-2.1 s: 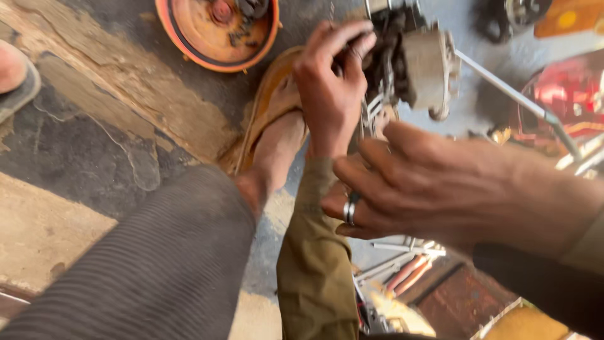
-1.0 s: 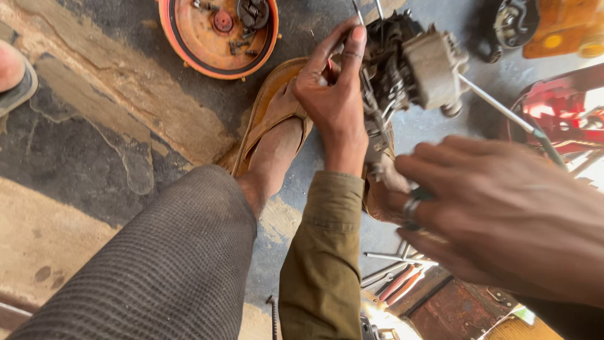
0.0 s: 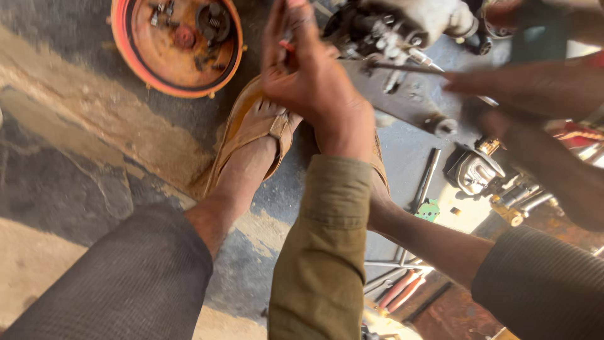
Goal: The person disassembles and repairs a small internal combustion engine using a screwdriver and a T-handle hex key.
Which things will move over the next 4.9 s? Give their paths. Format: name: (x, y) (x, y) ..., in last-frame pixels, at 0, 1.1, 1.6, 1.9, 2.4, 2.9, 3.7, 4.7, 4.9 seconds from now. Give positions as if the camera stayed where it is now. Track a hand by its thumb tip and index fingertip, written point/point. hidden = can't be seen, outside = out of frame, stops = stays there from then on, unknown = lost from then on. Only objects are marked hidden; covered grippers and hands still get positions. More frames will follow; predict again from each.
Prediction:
teal T-handle hex key: (524, 57) (528, 67) (533, 71) (528, 81) (527, 88) (535, 96) (519, 114) (523, 121) (539, 105)
left hand: (298, 11)/outside (303, 4)/outside (307, 6)/outside (308, 3)/outside outside outside outside outside outside

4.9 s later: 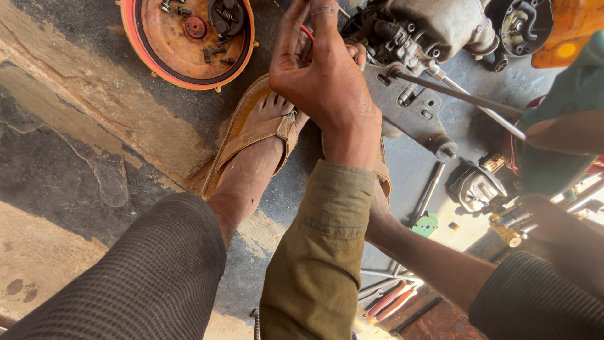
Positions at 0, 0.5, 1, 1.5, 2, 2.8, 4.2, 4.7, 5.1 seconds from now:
teal T-handle hex key: (552, 118) (554, 98) (558, 98) (559, 81) (529, 103) (561, 115) (540, 127) (530, 142) (500, 168)
left hand: outside outside outside outside outside outside outside outside (319, 9)/outside
right hand: (330, 193)/(329, 191) (330, 193)/(330, 191) (329, 194)/(329, 192) (329, 194)/(329, 192) (328, 195)/(329, 193) (326, 195)/(329, 192) (326, 196)/(330, 189) (328, 193)/(331, 184) (333, 186)/(333, 177)

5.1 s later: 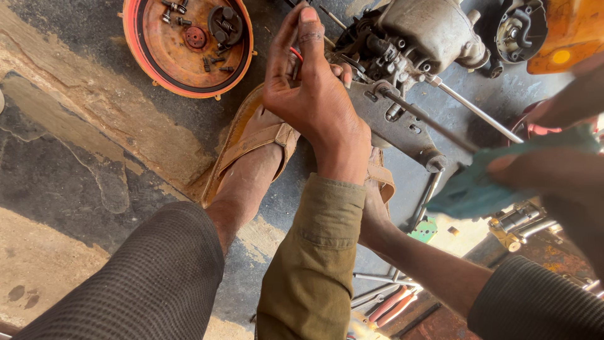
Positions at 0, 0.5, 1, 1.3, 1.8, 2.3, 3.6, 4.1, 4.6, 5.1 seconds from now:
small metal engine: (412, 43) (411, 44) (413, 50) (412, 39) (414, 32) (414, 35) (366, 57) (335, 63) (324, 84) (321, 83)
teal T-handle hex key: (495, 172) (507, 158) (496, 175) (523, 128) (540, 134) (534, 146) (530, 123) (454, 139) (465, 143) (465, 143)
flat metal mounting bracket: (398, 123) (393, 127) (389, 132) (403, 116) (402, 112) (404, 114) (361, 133) (371, 150) (432, 187) (446, 196)
left hand: (310, 20)/(307, 10) (304, 29)/(302, 15) (301, 37)/(300, 25) (309, 14)/(306, 2) (308, 5)/outside (310, 8)/outside (279, 33)/(277, 22) (282, 41)/(279, 25) (409, 77)/(399, 61) (417, 70)/(415, 74)
right hand: (330, 190)/(331, 182) (353, 172)/(341, 175) (340, 179)/(335, 175) (330, 186)/(327, 180) (325, 189)/(324, 183) (324, 192)/(324, 187) (336, 194)/(324, 191) (348, 208)/(345, 207) (475, 86)/(485, 59) (425, 78)/(438, 54)

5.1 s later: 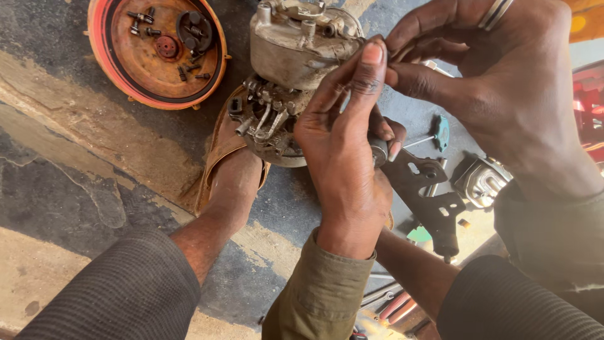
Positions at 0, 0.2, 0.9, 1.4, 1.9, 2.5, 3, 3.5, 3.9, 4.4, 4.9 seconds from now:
small metal engine: (288, 80) (288, 81) (300, 65) (300, 66) (299, 61) (276, 59) stops
flat metal mounting bracket: (420, 191) (424, 193) (359, 161) (358, 153) (344, 150) (339, 37) outside outside outside outside outside
left hand: (375, 59)/(379, 62) (376, 63)/(385, 62) (234, 63)/(251, 52) (228, 56)/(236, 50) (233, 72)/(235, 57) (295, 77)/(268, 27) outside outside (189, 86)/(189, 75) (238, 160)/(245, 171) (150, 127)/(160, 28)
right hand: (385, 67)/(397, 39) (387, 69)/(403, 39) (434, 193)/(435, 179) (421, 174)/(427, 155) (400, 156)/(392, 129) (393, 78)/(397, 46) outside (431, 126)/(426, 116) (425, 144)/(423, 136) (415, 143)/(413, 152) (304, 141)/(362, 30)

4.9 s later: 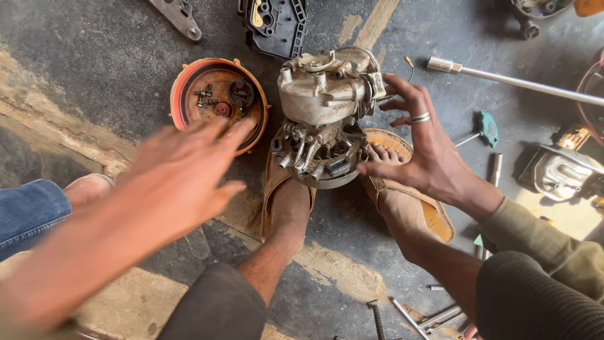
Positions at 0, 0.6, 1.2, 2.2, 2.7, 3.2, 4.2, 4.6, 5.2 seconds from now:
small metal engine: (324, 115) (324, 126) (360, 117) (378, 100) (424, 83) (389, 102) (387, 100) (388, 95) (387, 94)
teal T-handle hex key: (485, 130) (485, 130) (485, 130) (485, 130) (485, 130) (485, 119) (514, 47) (475, 81) (476, 78)
left hand: (239, 188)/(236, 116) (318, 188)/(285, 139) (338, 196)/(304, 138) (408, 115)/(373, 73) (414, 144)/(428, 25) (407, 166)/(455, 67) (408, 150)/(458, 59) (428, 151)/(462, 56) (408, 144)/(450, 52)
right hand: (358, 175)/(389, 76) (348, 121)/(354, 76) (419, 79)/(428, 68) (417, 118)/(411, 124) (460, 136)/(474, 126) (469, 138)/(480, 128) (543, 51)/(544, 55) (517, 67)/(516, 39) (350, 180)/(363, 167)

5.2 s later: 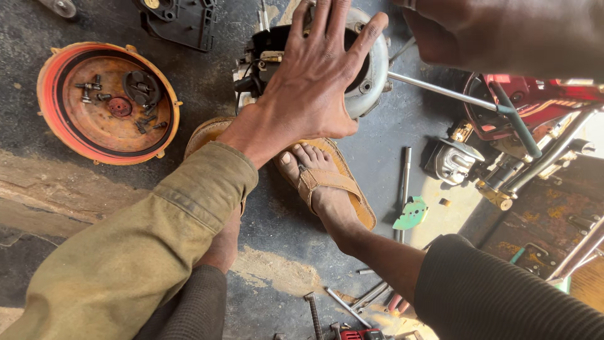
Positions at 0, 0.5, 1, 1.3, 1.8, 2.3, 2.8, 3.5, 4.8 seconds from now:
small metal engine: (316, 64) (317, 69) (318, 70) (317, 70) (318, 70) (313, 53) (340, 47) (346, 68) (340, 65)
teal T-handle hex key: (404, 47) (396, 55) hidden hidden hidden hidden hidden (538, 116) (480, 116)
left hand: (342, 120)/(379, 15) (353, 134)/(376, 22) (347, 138)/(376, 26) (344, 146)/(369, 35) (354, 143)/(357, 50) (348, 113)/(384, 53) (338, 104)/(416, 79) (368, 162)/(423, 76) (403, 129)/(436, 129)
right hand: (284, 163)/(300, 146) (300, 188)/(289, 161) (325, 189)/(324, 172) (375, 90)/(365, 74) (409, 36)/(394, 25) (393, 61)/(401, 43) (401, 198)/(413, 139) (451, 155)/(422, 147) (334, 171)/(330, 171)

